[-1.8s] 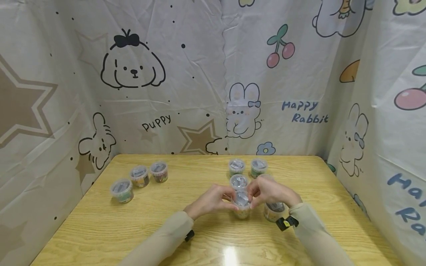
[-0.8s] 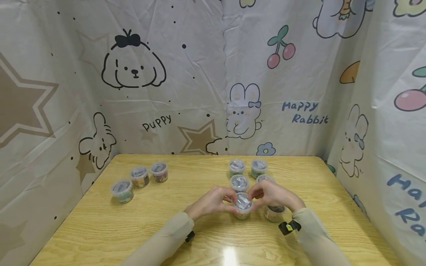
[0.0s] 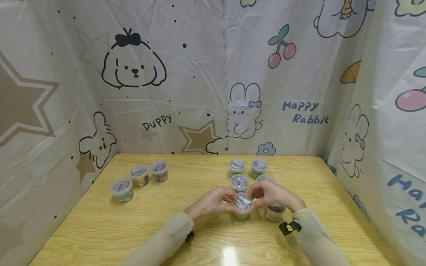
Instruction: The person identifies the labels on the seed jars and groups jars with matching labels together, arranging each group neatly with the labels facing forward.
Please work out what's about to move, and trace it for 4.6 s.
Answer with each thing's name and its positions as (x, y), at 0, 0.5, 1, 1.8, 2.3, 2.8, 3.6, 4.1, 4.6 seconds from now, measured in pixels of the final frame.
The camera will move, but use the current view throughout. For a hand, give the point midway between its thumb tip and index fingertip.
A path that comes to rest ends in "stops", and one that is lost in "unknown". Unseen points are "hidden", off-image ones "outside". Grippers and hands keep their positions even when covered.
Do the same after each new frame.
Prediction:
clear seed jar with purple label: (160, 171) (160, 171) (160, 171) (160, 171) (160, 171) (162, 171) (165, 173) (175, 171) (186, 167)
left hand: (236, 206) (230, 197) (210, 180) (182, 171) (163, 168) (162, 169) (166, 175) (174, 172) (182, 169)
right hand: (248, 202) (244, 187) (225, 178) (196, 171) (182, 175) (173, 171) (174, 172) (179, 168) (187, 165)

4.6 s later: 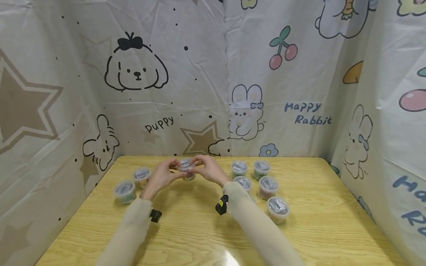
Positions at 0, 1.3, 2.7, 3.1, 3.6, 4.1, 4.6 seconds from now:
clear seed jar with purple label: (188, 169) (202, 168) (207, 171) (209, 173) (215, 183) stops
left hand: (184, 171) (198, 166) (204, 169) (207, 173) (210, 183) (210, 187) (211, 187)
right hand: (190, 166) (205, 167) (211, 169) (213, 173) (219, 181) stops

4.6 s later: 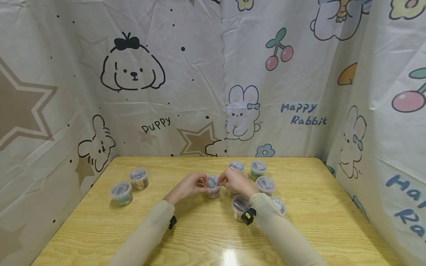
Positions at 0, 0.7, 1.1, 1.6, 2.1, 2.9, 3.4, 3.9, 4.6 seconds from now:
clear seed jar with green label: (122, 194) (122, 194) (122, 194) (122, 194) (122, 194) (123, 193) (122, 193) (123, 194) (145, 188)
left hand: (208, 188) (208, 187) (199, 183) (180, 185) (159, 185) (131, 186) (126, 192) (126, 194) (147, 185)
right hand: (219, 183) (217, 182) (208, 180) (190, 185) (169, 190) (147, 194) (136, 193) (136, 195) (153, 182)

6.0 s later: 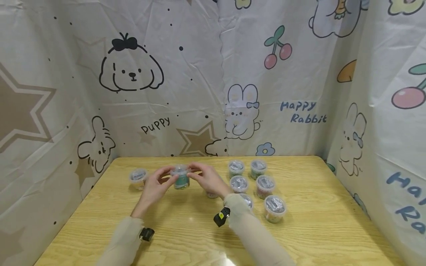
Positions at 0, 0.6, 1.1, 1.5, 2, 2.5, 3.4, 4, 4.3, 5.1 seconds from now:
clear seed jar with green label: (180, 177) (190, 174) (193, 172) (196, 171) (200, 171) (202, 168) (205, 167) (207, 162) (210, 161) (213, 162)
left hand: (177, 171) (186, 170) (190, 168) (193, 166) (197, 165) (198, 164) (201, 162) (203, 160) (206, 159) (209, 162)
right hand: (187, 170) (192, 170) (196, 169) (199, 167) (204, 167) (207, 164) (211, 165) (212, 160) (215, 160) (217, 162)

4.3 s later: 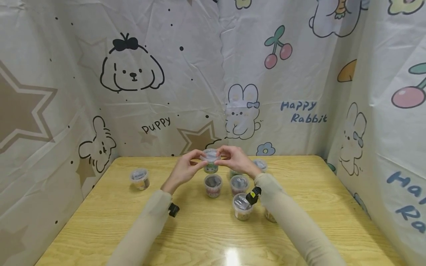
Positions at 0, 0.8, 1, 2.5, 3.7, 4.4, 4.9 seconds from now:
clear seed jar with green label: (210, 161) (213, 162) (214, 164) (216, 169) hidden hidden (215, 168)
left hand: (207, 159) (210, 162) (210, 164) (211, 169) (195, 166) (173, 170) (159, 173)
right hand: (215, 160) (218, 162) (218, 164) (218, 169) (206, 168) (192, 174) (176, 177)

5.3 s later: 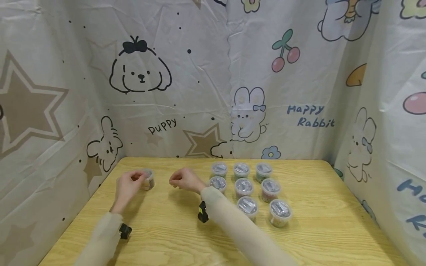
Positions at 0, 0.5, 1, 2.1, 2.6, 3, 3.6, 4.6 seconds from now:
clear seed jar with orange and dark label: (147, 180) (146, 179) (147, 180) (163, 179) (173, 178) (181, 174) (198, 168) (209, 166)
left hand: (147, 174) (146, 177) (147, 181) (163, 181) (172, 178) (180, 173) (195, 165) (204, 159)
right hand: (171, 181) (157, 182) (155, 183) (170, 177) (180, 174) (187, 170) (203, 162) (213, 159)

